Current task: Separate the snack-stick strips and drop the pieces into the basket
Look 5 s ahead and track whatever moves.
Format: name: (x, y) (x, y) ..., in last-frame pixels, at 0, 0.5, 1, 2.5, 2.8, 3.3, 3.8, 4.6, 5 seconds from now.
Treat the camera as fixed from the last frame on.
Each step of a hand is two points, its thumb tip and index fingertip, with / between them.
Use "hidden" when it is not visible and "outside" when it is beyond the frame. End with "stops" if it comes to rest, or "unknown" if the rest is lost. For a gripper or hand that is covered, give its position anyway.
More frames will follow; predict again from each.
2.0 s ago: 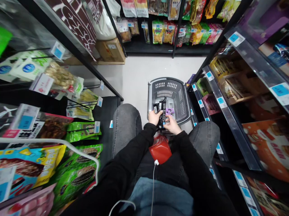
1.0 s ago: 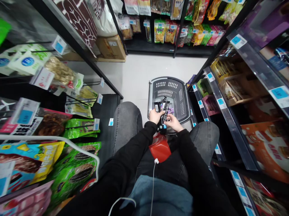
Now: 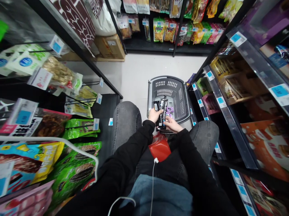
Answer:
black snack-stick strip: (162, 112) (161, 112) (161, 112) (170, 111) (170, 112) (168, 114) (166, 116) (155, 114) (156, 110)
single black snack stick: hidden hidden hidden hidden hidden (184, 108) (183, 116) (180, 109) hidden
left hand: (163, 110)/(162, 109) (162, 110)/(160, 109) (162, 110)/(160, 109) (169, 114)/(168, 113) (171, 116)/(168, 111) (172, 120)/(169, 116) (173, 124)/(171, 120) (154, 102)/(157, 104) (152, 101)/(154, 100)
right hand: (162, 122)/(163, 119) (163, 124)/(163, 118) (163, 122)/(163, 117) (172, 112)/(175, 110) (173, 112)/(176, 110) (176, 110)/(177, 111) (189, 107)/(188, 109) (189, 110)/(191, 111) (178, 111)/(180, 111)

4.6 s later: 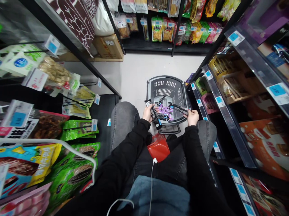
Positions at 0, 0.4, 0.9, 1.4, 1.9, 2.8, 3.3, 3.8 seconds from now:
black snack-stick strip: (154, 115) (155, 110) (162, 107) (163, 109) (167, 112) (171, 117) stops
left hand: (153, 103)/(155, 105) (150, 102)/(153, 100) (156, 103)/(157, 104) (159, 107)/(156, 107) (163, 113)/(160, 111) (168, 119)/(171, 116) (168, 118)/(170, 114) (174, 119)/(173, 115)
right hand: (188, 109)/(190, 111) (177, 111)/(179, 111) (174, 111)/(175, 108) (175, 113)/(176, 110) (180, 113)/(181, 112) (173, 116)/(178, 111) (170, 117)/(175, 109) (175, 111)/(177, 106)

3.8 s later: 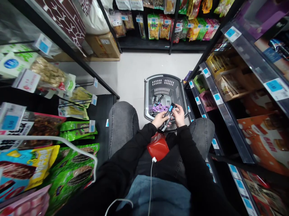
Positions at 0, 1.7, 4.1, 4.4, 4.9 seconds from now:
black snack-stick strip: (168, 116) (162, 111) hidden hidden hidden

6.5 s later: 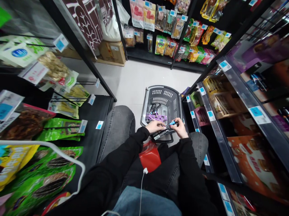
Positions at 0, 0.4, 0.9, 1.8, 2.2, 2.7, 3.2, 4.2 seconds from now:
black snack-stick strip: (164, 129) (165, 126) (165, 125) (172, 124) (173, 124) (171, 120) (170, 118) (173, 125)
left hand: (166, 128)/(164, 127) (167, 130)/(165, 128) (167, 126)/(167, 126) (166, 133)/(167, 131) (166, 130)/(166, 130) (163, 125)/(164, 121) (162, 118)/(161, 114) (169, 135)/(170, 131)
right hand: (171, 125)/(175, 122) (171, 124)/(172, 118) (172, 121)/(173, 118) (182, 119)/(184, 117) (185, 119)/(186, 117) (185, 119)/(186, 118) (180, 119)/(182, 118) (179, 119)/(177, 121)

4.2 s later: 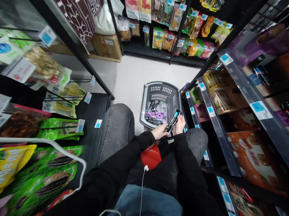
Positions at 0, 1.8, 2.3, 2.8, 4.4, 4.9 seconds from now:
black snack-stick strip: hidden hidden hidden (265, 69) (158, 124) (161, 120)
left hand: (169, 133)/(170, 128) (162, 127)/(162, 128) (159, 130)/(159, 130) (159, 130)/(159, 130) (158, 118)/(157, 110) (162, 120)/(163, 113)
right hand: (178, 115)/(177, 118) (268, 69)/(271, 73) unknown

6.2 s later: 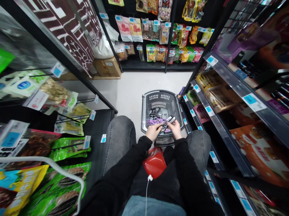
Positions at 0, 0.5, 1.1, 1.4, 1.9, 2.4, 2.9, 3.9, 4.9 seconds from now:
black snack-stick strip: (166, 125) (166, 127) (169, 127) (169, 127) (170, 125) (169, 123) (169, 124) (171, 130) (169, 134)
left hand: (162, 127)/(164, 124) (165, 132)/(164, 130) (163, 132)/(164, 126) (161, 133)/(164, 127) (163, 128)/(165, 125) (160, 124)/(161, 125) (161, 128)/(162, 127) (167, 141)/(166, 136) (164, 149)/(164, 143)
right hand: (167, 123)/(170, 120) (169, 121)/(169, 120) (172, 122)/(174, 123) (173, 122)/(174, 123) (174, 120)/(176, 121) (172, 120)/(174, 121) (172, 120)/(175, 121) (175, 120)/(175, 120) (174, 119)/(173, 124)

